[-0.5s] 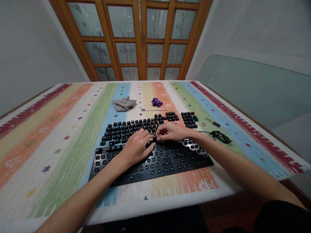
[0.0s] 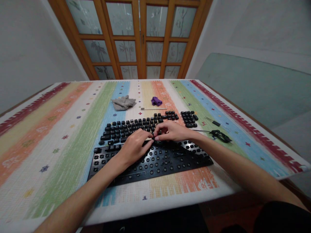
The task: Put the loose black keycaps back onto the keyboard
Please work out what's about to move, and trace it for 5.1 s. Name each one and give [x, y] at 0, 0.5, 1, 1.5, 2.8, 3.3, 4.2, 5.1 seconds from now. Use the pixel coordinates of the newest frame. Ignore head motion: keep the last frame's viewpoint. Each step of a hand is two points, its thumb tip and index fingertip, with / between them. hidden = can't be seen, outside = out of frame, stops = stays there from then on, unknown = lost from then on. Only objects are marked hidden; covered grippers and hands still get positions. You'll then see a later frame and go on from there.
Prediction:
small black keycap: [155, 115] [155, 115] [155, 115] [155, 115] [156, 112] [158, 134] hidden hidden
left hand: [153, 141]/[154, 140] [152, 146]/[158, 139] [153, 148]/[158, 143] [156, 150]/[156, 143] [157, 152]/[156, 144] [155, 146]/[157, 138] [159, 149]/[159, 143] [164, 152]/[159, 145]
right hand: [155, 139]/[155, 138] [158, 141]/[155, 140] [159, 143]/[156, 139] [159, 143]/[156, 141] [155, 110]/[155, 112] [159, 135]/[159, 133] [161, 142]/[160, 141] [162, 120]/[160, 120]

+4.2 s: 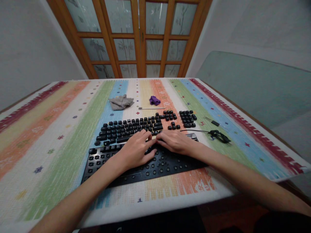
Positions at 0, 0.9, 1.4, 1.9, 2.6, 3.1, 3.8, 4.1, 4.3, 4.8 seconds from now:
small black keycap: [157, 114] [157, 114] [157, 114] [157, 110] [162, 137] [161, 139] hidden hidden hidden hidden
left hand: [156, 150]/[156, 143] [161, 153]/[156, 146] [160, 154]/[156, 146] [161, 154]/[156, 146] [160, 150]/[163, 139] [162, 152]/[161, 144] [163, 152]/[160, 145] [160, 152]/[162, 141] [155, 148]/[158, 137] [150, 147]/[152, 136]
right hand: [158, 142]/[158, 142] [159, 120]/[157, 120] [158, 114]/[156, 115] [159, 112]/[156, 110] [164, 140]/[163, 135] [164, 141]/[162, 138] [165, 141]/[161, 139] [164, 133]/[162, 134] [165, 116]/[163, 116] [162, 114]/[162, 116]

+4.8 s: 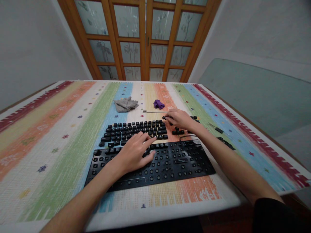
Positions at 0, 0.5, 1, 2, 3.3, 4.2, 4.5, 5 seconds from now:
wide black keycap: [165, 118] [165, 147] stops
small black keycap: hidden [161, 122] [161, 122] [161, 122] [161, 122] [161, 120] [161, 118] [155, 147]
left hand: [154, 151]/[157, 140] [157, 157]/[161, 148] [159, 160]/[163, 152] [160, 161]/[164, 154] [162, 161]/[163, 156] [149, 149]/[150, 146] [148, 148]/[149, 146] [149, 152]/[152, 149]
right hand: [166, 118]/[166, 120] [170, 152]/[165, 150] [168, 153]/[165, 153] [171, 153]/[165, 153] [167, 130]/[165, 131] [162, 120]/[160, 121] [161, 119]/[160, 118] [160, 151]/[158, 150]

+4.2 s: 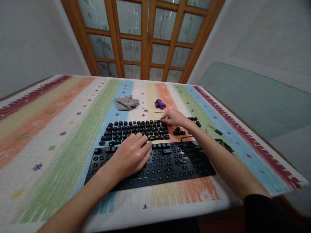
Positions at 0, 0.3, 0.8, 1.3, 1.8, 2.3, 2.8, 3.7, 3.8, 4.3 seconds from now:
small black keycap: [162, 120] [162, 118] [158, 147] stops
left hand: [152, 149]/[152, 146] [151, 148]/[151, 146] [152, 152]/[154, 149] [154, 158]/[157, 156] [155, 159]/[158, 157] [155, 158]/[157, 156] [156, 160]/[160, 156] [155, 160]/[159, 157] [155, 159]/[159, 156] [147, 147]/[150, 144]
right hand: [163, 120]/[161, 121] [163, 119]/[161, 118] [163, 151]/[161, 150] [163, 154]/[160, 154] [164, 155]/[160, 156] [163, 154]/[159, 155] [164, 156]/[164, 157] [162, 119]/[160, 119] [159, 119]/[157, 120] [161, 120]/[158, 122]

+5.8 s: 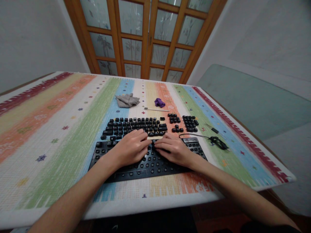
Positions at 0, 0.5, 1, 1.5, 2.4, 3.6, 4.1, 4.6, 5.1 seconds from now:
medium-width black keycap: [162, 118] [162, 118] [162, 118] [162, 118] [162, 118] [170, 150] [169, 150] stops
left hand: [148, 145]/[151, 145] [150, 151]/[152, 149] [150, 153]/[151, 153] [150, 154]/[149, 157] [152, 149]/[153, 150] [166, 152]/[163, 147] [168, 153]/[166, 151] [167, 153]/[166, 152] [168, 154]/[163, 158]
right hand: [157, 149]/[153, 150] [158, 150]/[155, 151] [157, 152]/[156, 153] [158, 152]/[156, 153] [164, 119]/[163, 120] [174, 150]/[172, 152] [173, 154]/[168, 152] [173, 153]/[169, 156] [172, 153]/[168, 156]

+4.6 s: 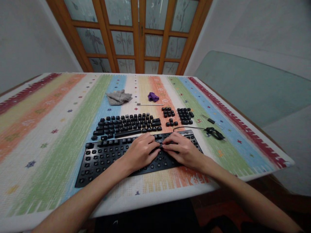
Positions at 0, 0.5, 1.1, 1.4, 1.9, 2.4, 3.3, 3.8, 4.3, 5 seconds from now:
small black keycap: [151, 117] [151, 117] [151, 117] [151, 117] [151, 116] [149, 115] [141, 141] [140, 144] [141, 144] hidden
left hand: [160, 149]/[159, 148] [161, 149]/[156, 153] [147, 141]/[147, 141] [135, 140]/[136, 140] [128, 141]/[132, 138] [127, 142]/[131, 139] [131, 146]/[135, 144] [134, 150]/[138, 148] [135, 151]/[139, 149] [137, 152]/[142, 148]
right hand: [166, 148]/[162, 151] [164, 149]/[161, 152] [157, 129]/[155, 130] [150, 113]/[148, 115] [149, 114]/[148, 116] [150, 113]/[148, 115] [145, 142]/[142, 142] [144, 146]/[142, 148] stops

